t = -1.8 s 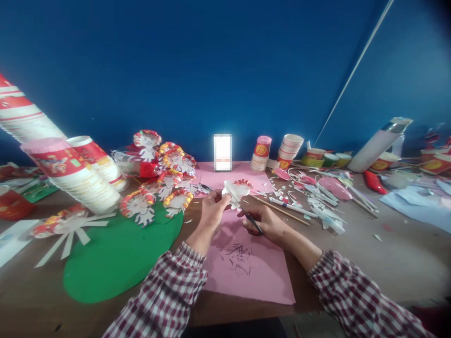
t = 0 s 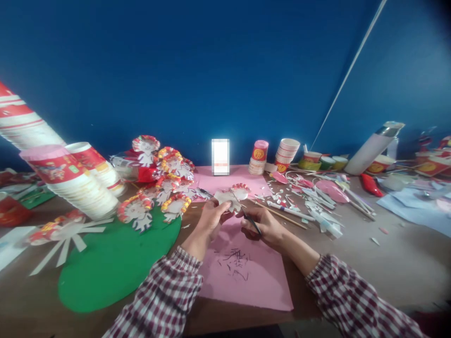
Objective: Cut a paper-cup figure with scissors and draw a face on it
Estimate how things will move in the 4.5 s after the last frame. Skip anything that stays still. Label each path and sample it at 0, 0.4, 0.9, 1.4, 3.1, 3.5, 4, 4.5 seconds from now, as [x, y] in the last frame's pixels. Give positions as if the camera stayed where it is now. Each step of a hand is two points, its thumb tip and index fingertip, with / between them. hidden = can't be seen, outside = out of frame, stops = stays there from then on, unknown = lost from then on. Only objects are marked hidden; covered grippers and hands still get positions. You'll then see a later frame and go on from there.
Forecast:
black-handled scissors: [249, 219] [248, 218] [246, 217] [244, 216] [253, 204] [255, 205] [259, 202] [256, 206]
white paper cutout figure: [227, 199] [227, 201] [229, 202] [230, 202] [227, 199] [236, 202] stops
left hand: [233, 201]/[229, 200] [234, 202]/[232, 201] [235, 204]/[232, 202] [236, 205]/[232, 202] [231, 202]/[224, 205] [238, 206]/[237, 203] [242, 205]/[238, 202] [237, 206]/[234, 203]
right hand: [242, 222]/[237, 219] [241, 222]/[236, 217] [241, 221]/[236, 218] [239, 221]/[239, 222] [245, 207]/[244, 201] [246, 210]/[245, 202] [250, 207]/[248, 200] [247, 211]/[245, 205]

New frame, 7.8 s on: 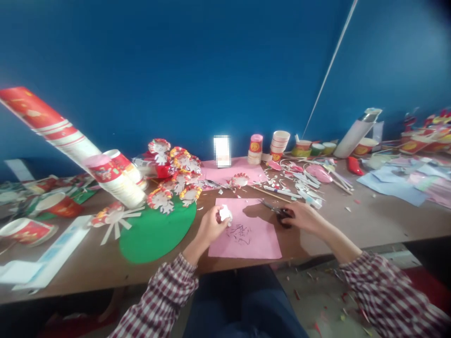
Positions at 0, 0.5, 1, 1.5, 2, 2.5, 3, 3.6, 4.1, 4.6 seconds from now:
round paper-cup base with red woven rim: [240, 180] [240, 180] [240, 180] [240, 180] [240, 180] [240, 180] [240, 180] [237, 182] [238, 187] [212, 230]
left hand: [229, 220]/[224, 209] [221, 226]/[223, 216] [220, 236]/[224, 230] [219, 235]/[223, 230] [219, 235]/[222, 230] [218, 234]/[220, 232] [217, 233]/[220, 231] [216, 233]/[220, 231] [217, 232]/[215, 221] [208, 234]/[202, 226]
right hand: [283, 218]/[284, 215] [252, 248]/[243, 236] [255, 243]/[247, 233] unknown

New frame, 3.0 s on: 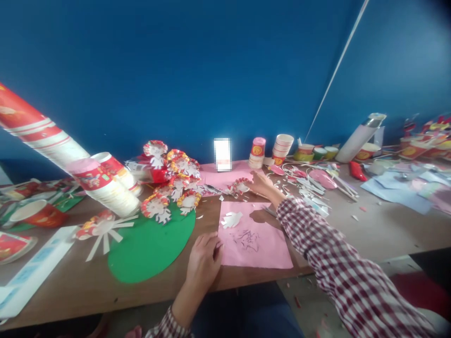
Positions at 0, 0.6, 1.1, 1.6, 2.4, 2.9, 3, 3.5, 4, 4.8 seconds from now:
round paper-cup base with red woven rim: [241, 186] [239, 188] [242, 195] [215, 245] [176, 265] [172, 264] [170, 265] [195, 252] [229, 225] [231, 223]
pink paper sheet with scribbles: [251, 237] [251, 237] [251, 237] [251, 237] [251, 237] [240, 238] [239, 238] [244, 245] [257, 251] [257, 251]
left hand: [219, 245]/[223, 243] [218, 245]/[222, 243] [219, 245]/[217, 233] [211, 248]/[203, 238] [170, 270]/[163, 266] [170, 271]/[162, 266] [168, 272]/[159, 268] [191, 256]/[186, 247] [224, 227]/[220, 215] [237, 238]/[241, 235]
right hand: [246, 183]/[250, 174] [242, 183]/[245, 182] [244, 187]/[246, 183] [223, 246]/[220, 227] [259, 197]/[257, 197] [202, 266]/[198, 256] [204, 260]/[197, 249] [247, 273]/[234, 256] [255, 276]/[241, 261] [256, 276]/[240, 260]

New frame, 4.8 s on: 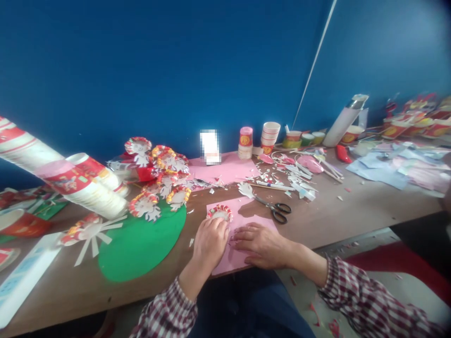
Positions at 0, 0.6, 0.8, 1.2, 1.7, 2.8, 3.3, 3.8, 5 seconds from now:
left hand: [228, 228]/[232, 225] [212, 218]/[215, 210] [213, 213]/[216, 207] [213, 213]/[217, 208] [213, 212]/[216, 206] [201, 208]/[204, 204] [236, 248]/[241, 236] [240, 259]/[242, 246] [234, 288]/[234, 285]
right hand: [246, 262]/[231, 249] [218, 210]/[215, 197] [220, 210]/[216, 202] [220, 207]/[220, 209] [220, 208]/[218, 207] [255, 186]/[252, 185] [280, 183]/[277, 183] [283, 180]/[277, 173] [258, 289]/[254, 286]

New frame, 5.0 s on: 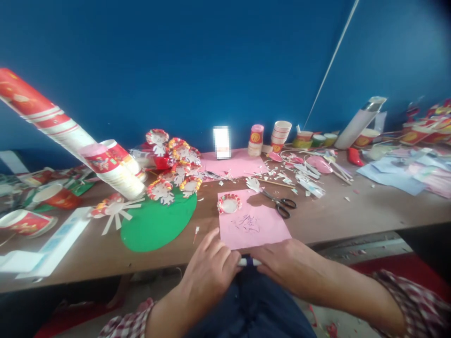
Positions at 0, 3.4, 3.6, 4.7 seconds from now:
white marker with blue band: [249, 262] hidden hidden [248, 190]

